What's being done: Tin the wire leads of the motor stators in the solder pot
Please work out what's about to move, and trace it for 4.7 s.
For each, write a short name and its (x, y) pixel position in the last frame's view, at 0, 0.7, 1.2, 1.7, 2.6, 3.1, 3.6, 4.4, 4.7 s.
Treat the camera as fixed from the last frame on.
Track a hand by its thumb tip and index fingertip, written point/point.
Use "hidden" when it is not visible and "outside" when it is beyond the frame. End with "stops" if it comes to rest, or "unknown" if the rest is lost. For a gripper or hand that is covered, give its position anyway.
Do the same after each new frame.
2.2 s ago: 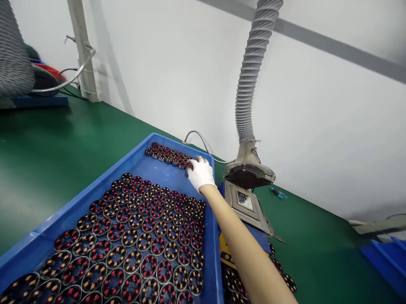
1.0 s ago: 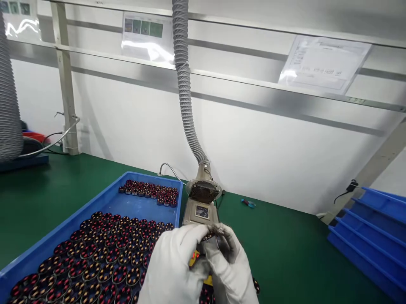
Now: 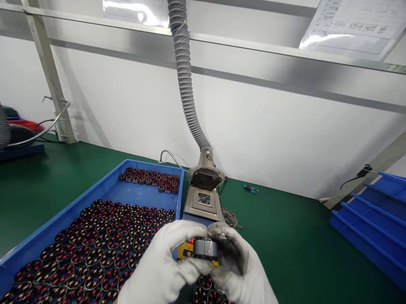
copper-wound motor stator: (205, 248) (205, 262) (204, 244) (201, 242) (186, 242) (186, 245) (200, 241) (201, 240) (193, 241)
left hand: (198, 252)/(206, 235) (197, 253)/(210, 245) (194, 243)/(202, 233) (178, 225)/(190, 229) (189, 248)/(201, 244) (187, 245)/(198, 240) (197, 260)/(206, 231) (195, 258)/(204, 235) (185, 251)/(187, 246)
right hand: (210, 266)/(208, 239) (209, 249)/(214, 248) (210, 238)/(210, 221) (207, 244)/(198, 224) (198, 248)/(193, 226) (196, 248)/(194, 226) (215, 234)/(207, 226) (212, 231)/(203, 225) (198, 240)/(187, 234)

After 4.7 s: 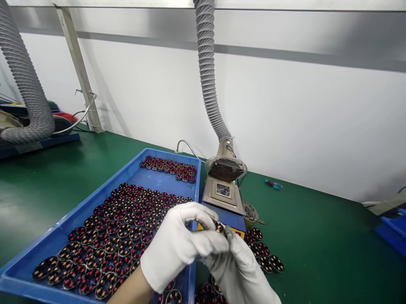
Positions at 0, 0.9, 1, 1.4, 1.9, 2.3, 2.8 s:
copper-wound motor stator: (221, 231) (227, 236) (226, 236) (228, 239) (226, 235) (235, 238) (228, 241)
left hand: (211, 239)/(213, 235) (213, 234)/(221, 227) (215, 237)/(223, 233) (212, 237)/(221, 230) (220, 228)/(222, 201) (222, 219)/(216, 198) (220, 228)/(220, 207)
right hand: (227, 230)/(215, 223) (237, 232)/(224, 216) (235, 235)/(223, 216) (238, 239)/(222, 216) (218, 236)/(232, 233) (227, 239)/(242, 240) (219, 242)/(232, 247)

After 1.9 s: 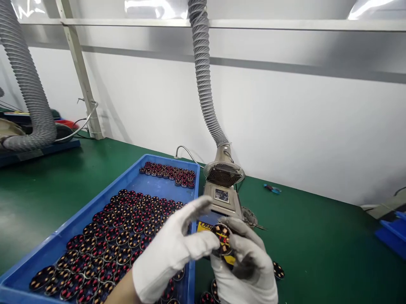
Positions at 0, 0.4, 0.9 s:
copper-wound motor stator: (222, 239) (232, 242) (224, 245)
left hand: (216, 232)/(218, 205) (218, 223)/(213, 203) (216, 232)/(216, 211)
right hand: (215, 241)/(228, 237) (225, 243)/(238, 244) (216, 246)/(229, 251)

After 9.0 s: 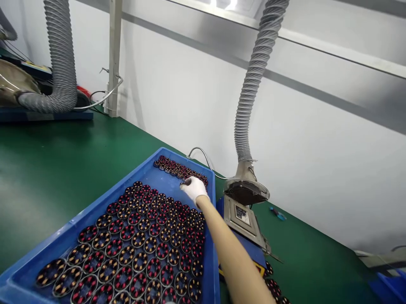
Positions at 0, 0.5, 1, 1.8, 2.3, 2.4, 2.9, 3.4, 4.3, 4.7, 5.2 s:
copper-wound motor stator: hidden hidden hidden (244, 285) outside outside outside outside (303, 301) (298, 297) (293, 297)
right hand: (182, 180)/(183, 180) (184, 181)/(187, 177) (237, 272)/(232, 265) (236, 284)/(236, 288) outside unknown

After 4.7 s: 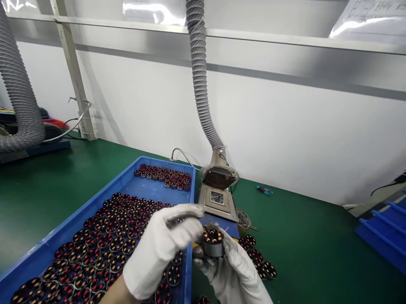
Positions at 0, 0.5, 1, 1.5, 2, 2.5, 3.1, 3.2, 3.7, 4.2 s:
copper-wound motor stator: (213, 241) (211, 243) (221, 243) (220, 247) (218, 248) (216, 249) (207, 253) (208, 250) (212, 248) (206, 250)
left hand: (201, 227)/(208, 219) (204, 245)/(218, 232) (210, 261)/(224, 227) (219, 265)/(225, 234) (197, 245)/(211, 236) (196, 245)/(205, 232) (217, 232)/(222, 223) (207, 227)/(209, 227) (194, 230)/(195, 218) (195, 223)/(196, 204)
right hand: (223, 244)/(210, 226) (217, 242)/(211, 223) (233, 235)/(217, 230) (230, 237)/(211, 229) (228, 243)/(214, 227) (230, 250)/(215, 230) (206, 254)/(210, 254) (207, 253)/(212, 254) (206, 254)/(218, 253) (202, 254)/(210, 255)

